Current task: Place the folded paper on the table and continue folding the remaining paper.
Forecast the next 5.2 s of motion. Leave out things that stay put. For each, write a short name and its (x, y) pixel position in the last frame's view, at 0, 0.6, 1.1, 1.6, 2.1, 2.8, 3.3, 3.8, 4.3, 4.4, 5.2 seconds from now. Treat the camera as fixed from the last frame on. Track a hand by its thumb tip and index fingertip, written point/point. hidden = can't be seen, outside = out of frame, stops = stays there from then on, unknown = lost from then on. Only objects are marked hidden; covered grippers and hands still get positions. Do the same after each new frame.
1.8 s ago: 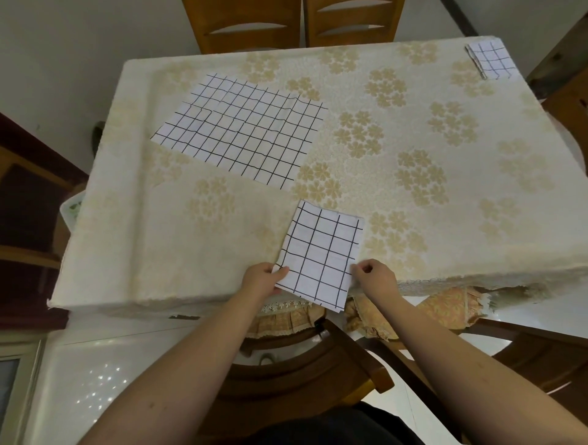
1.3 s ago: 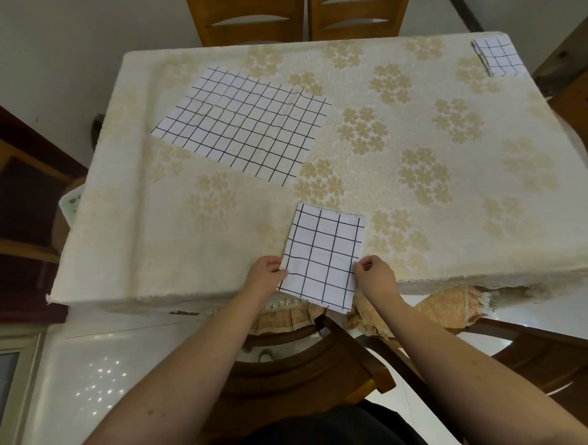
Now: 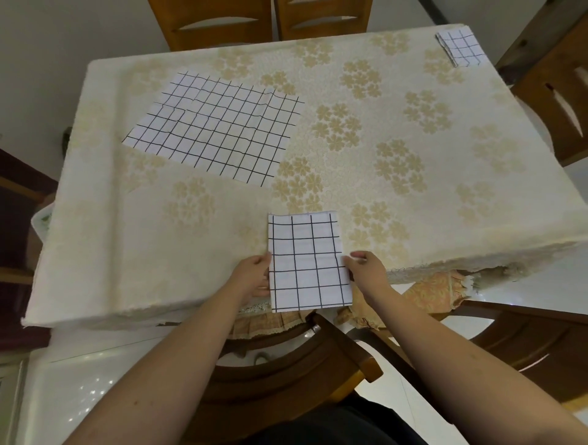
white grid-patterned sheet: (307, 261) (305, 256) (304, 271) (293, 267) (283, 273) (385, 339) outside outside outside outside outside
left hand: (272, 253)/(274, 260) (269, 255)/(269, 249) (260, 247)/(267, 251) (256, 246)/(256, 242) (251, 253)/(252, 256) (332, 303)/(334, 306) outside outside outside outside outside
right hand: (344, 256)/(350, 255) (336, 256)/(333, 261) (341, 239)/(329, 243) (321, 245)/(322, 245) (308, 260)/(308, 262) (429, 344)/(427, 335) outside outside outside outside outside

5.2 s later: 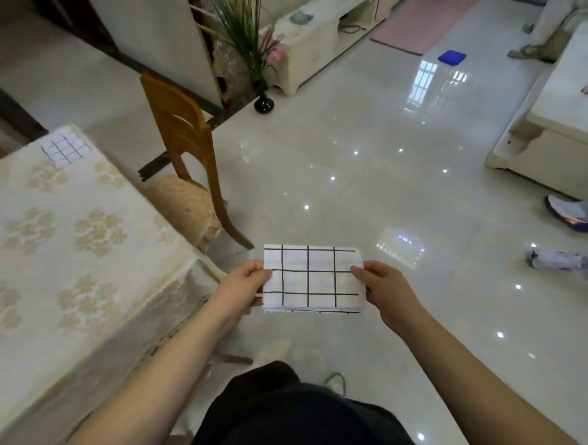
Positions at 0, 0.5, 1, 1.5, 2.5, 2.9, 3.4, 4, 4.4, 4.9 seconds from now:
white grid-patterned sheet: (312, 278) (296, 192) (282, 125) (263, 78) (163, 59) (127, 52) (86, 75) (66, 125) (63, 144) (69, 149)
left hand: (269, 272)/(272, 277) (261, 189)/(265, 189) (252, 124)/(254, 123) (237, 74)/(241, 78) (144, 62)/(147, 62) (110, 55)/(114, 56) (80, 80)/(82, 81) (62, 129)/(65, 134) (65, 148)/(69, 153) (69, 158)/(72, 165)
right hand: (353, 269)/(349, 269) (326, 174)/(323, 177) (305, 106)/(302, 110) (279, 59)/(278, 62) (165, 38)/(165, 43) (125, 34)/(124, 35) (74, 56)/(74, 59) (46, 107)/(50, 112) (43, 134)/(40, 132) (45, 140)/(46, 137)

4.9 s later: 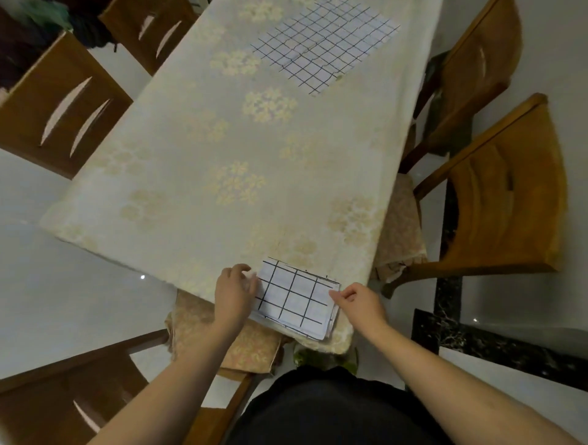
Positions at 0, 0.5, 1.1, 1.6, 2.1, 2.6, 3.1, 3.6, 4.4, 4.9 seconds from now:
left hand: (254, 275)/(250, 270) (284, 303)/(282, 274) (278, 304)/(270, 268) (271, 287)/(271, 259) (264, 332)/(257, 311) (250, 441)/(236, 405) outside outside outside outside
right hand: (330, 293)/(341, 300) (292, 305)/(302, 278) (309, 309)/(325, 274) (322, 295)/(326, 265) (314, 329)/(318, 308) (274, 425)/(282, 387) outside outside outside outside

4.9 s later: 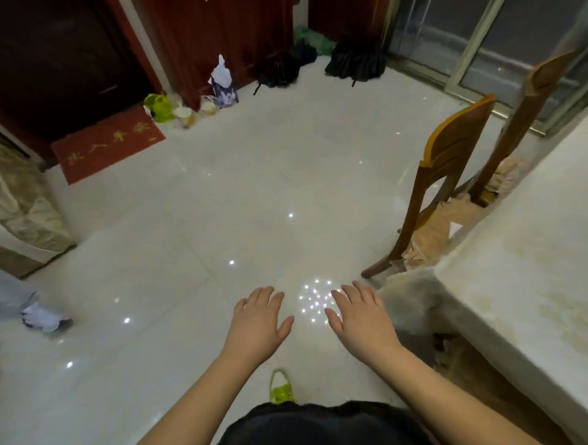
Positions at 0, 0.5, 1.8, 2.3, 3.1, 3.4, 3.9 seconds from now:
left hand: (289, 323)/(276, 316) (312, 189)/(309, 185) (395, 64)/(399, 64) (458, 41)/(460, 44) (522, 8)/(520, 23) (564, 10)/(563, 27) outside
right hand: (330, 309)/(338, 304) (336, 189)/(345, 189) (411, 69)/(419, 74) (473, 44)/(477, 55) (535, 10)/(534, 29) (569, 26)/(570, 39) outside

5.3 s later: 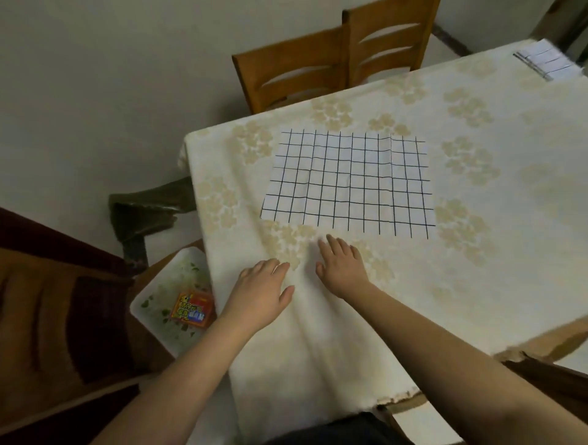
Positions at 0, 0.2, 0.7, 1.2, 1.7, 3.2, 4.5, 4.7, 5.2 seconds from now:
white grid-patterned sheet: (349, 182) (350, 181) (348, 187) (336, 252) (334, 269) (339, 257) (328, 274) (328, 282) (329, 280)
left hand: (294, 286)/(287, 262) (291, 274)/(283, 259) (284, 282)/(277, 273) (272, 339)/(270, 326) (270, 307)/(275, 284) (247, 241)/(243, 235) (230, 275)/(235, 270) (233, 280)/(235, 274) (238, 282)/(233, 274)
right hand: (318, 261)/(324, 241) (320, 249)/(322, 230) (320, 250)/(324, 233) (308, 341)/(313, 324) (326, 330)/(331, 317) (441, 256)/(441, 249) (424, 335)/(422, 334) (420, 337)/(411, 327) (372, 318)/(370, 299)

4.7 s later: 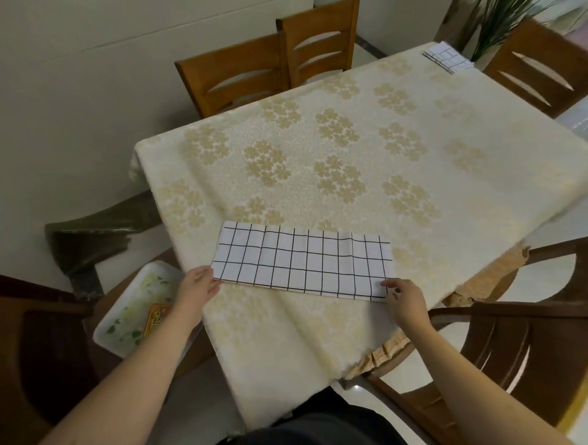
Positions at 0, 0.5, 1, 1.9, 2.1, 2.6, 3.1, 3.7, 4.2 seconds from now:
white grid-patterned sheet: (302, 261) (303, 260) (304, 259) (289, 273) (289, 274) (283, 273) (275, 265) (293, 223) (308, 203)
left hand: (211, 275)/(211, 270) (216, 277)/(209, 272) (264, 284)/(268, 282) (276, 288)/(272, 292) (280, 297)/(273, 295) (266, 286)/(264, 295) (250, 270)/(256, 270) (250, 199)/(239, 190) (270, 206)/(274, 196)
right hand: (389, 292)/(380, 286) (347, 284)/(342, 268) (332, 270)/(331, 260) (294, 244)/(304, 242) (294, 246)/(303, 242) (287, 242)/(307, 254) (291, 233)/(299, 244) (328, 192)/(330, 181) (347, 209)/(351, 191)

